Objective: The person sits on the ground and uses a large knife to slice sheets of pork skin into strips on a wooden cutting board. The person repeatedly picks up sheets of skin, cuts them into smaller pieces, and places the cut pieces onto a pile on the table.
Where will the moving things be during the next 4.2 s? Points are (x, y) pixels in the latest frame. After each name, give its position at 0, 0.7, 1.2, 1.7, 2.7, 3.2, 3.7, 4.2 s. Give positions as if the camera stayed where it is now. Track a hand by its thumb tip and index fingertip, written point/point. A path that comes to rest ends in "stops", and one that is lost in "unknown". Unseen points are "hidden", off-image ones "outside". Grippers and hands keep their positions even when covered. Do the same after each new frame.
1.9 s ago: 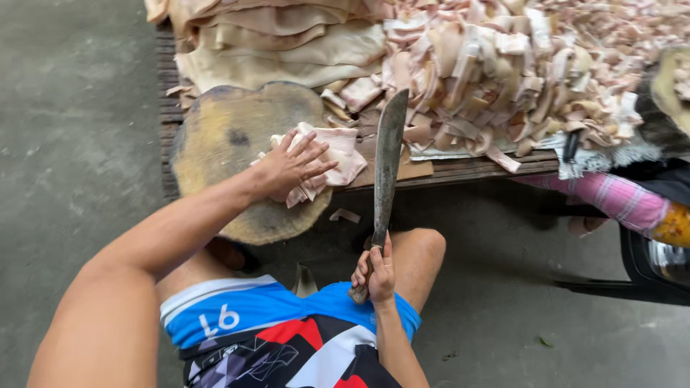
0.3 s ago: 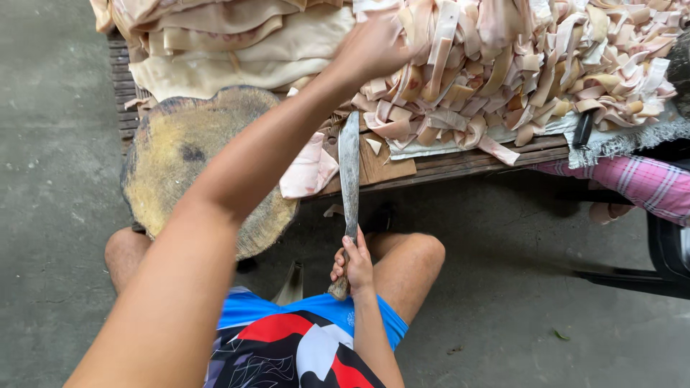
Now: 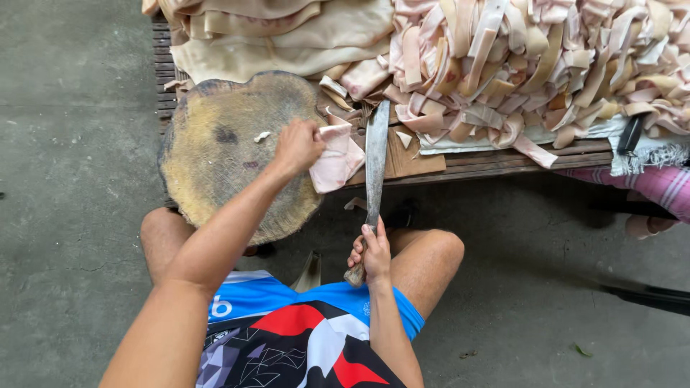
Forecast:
large machete knife: (374, 189) (335, 170) (267, 147) (289, 170) (262, 178) (310, 157) (272, 124) (284, 156)
small square piece of pork skin: (336, 157) (254, 191) (247, 194) (246, 189) (251, 186) (251, 190) (253, 186) (250, 181)
left hand: (323, 145)/(314, 133) (219, 194)/(214, 182) (208, 193)/(209, 179) (210, 190)/(209, 178) (221, 188)/(218, 175) (241, 198)/(238, 199) (234, 193)/(235, 194) (240, 191)/(241, 192)
right hand: (365, 226)/(370, 210) (346, 250)/(355, 217) (309, 239)/(311, 203) (315, 234)/(316, 204) (297, 245)/(290, 220) (326, 226)/(331, 195) (319, 245)/(321, 212) (311, 227)/(315, 198)

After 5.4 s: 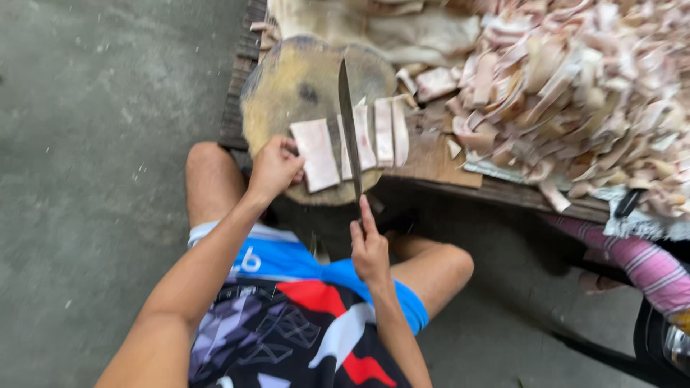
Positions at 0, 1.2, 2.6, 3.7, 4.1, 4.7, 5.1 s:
large machete knife: (353, 151) (427, 170) (434, 182) (497, 188) (497, 180) (378, 184) (378, 199)
small square piece of pork skin: (317, 154) (361, 145) (377, 169) hidden hidden hidden hidden
small pork skin scrap: (406, 81) (406, 81) (406, 81) (415, 104) (502, 94) hidden hidden
left hand: (303, 162)/(296, 153) (343, 155)/(360, 140) (347, 166)/(407, 160) (403, 122)/(405, 111) (491, 106)/(489, 98) outside outside
right hand: (354, 230)/(365, 203) (397, 235)/(419, 212) (411, 222)/(427, 203) (449, 232)/(459, 208) (443, 232)/(452, 206) (374, 238)/(371, 230) (367, 229)/(365, 224)

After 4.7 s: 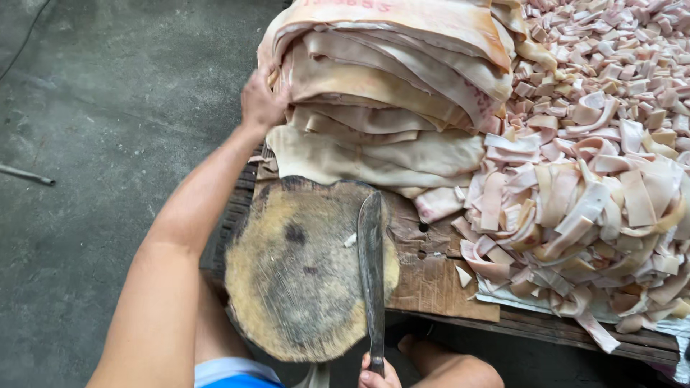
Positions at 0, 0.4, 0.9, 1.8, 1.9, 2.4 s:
large machete knife: (374, 296) (378, 308) (373, 304) (414, 313) (429, 324) (459, 339)
large stamped sheet of pork skin: (383, 19) (394, 31) (381, 26) (436, 164) (473, 188) (332, 275)
left hand: (291, 82)/(275, 60) (283, 49)/(292, 31) (275, 10)/(283, 9) (377, 75)/(376, 80) (379, 90)/(376, 95) (277, 218)/(273, 220)
right hand: (369, 364)/(367, 353) (365, 347)/(364, 338) (366, 351)/(363, 342) (388, 387)/(382, 367) outside/(392, 372) (413, 386)/(411, 368)

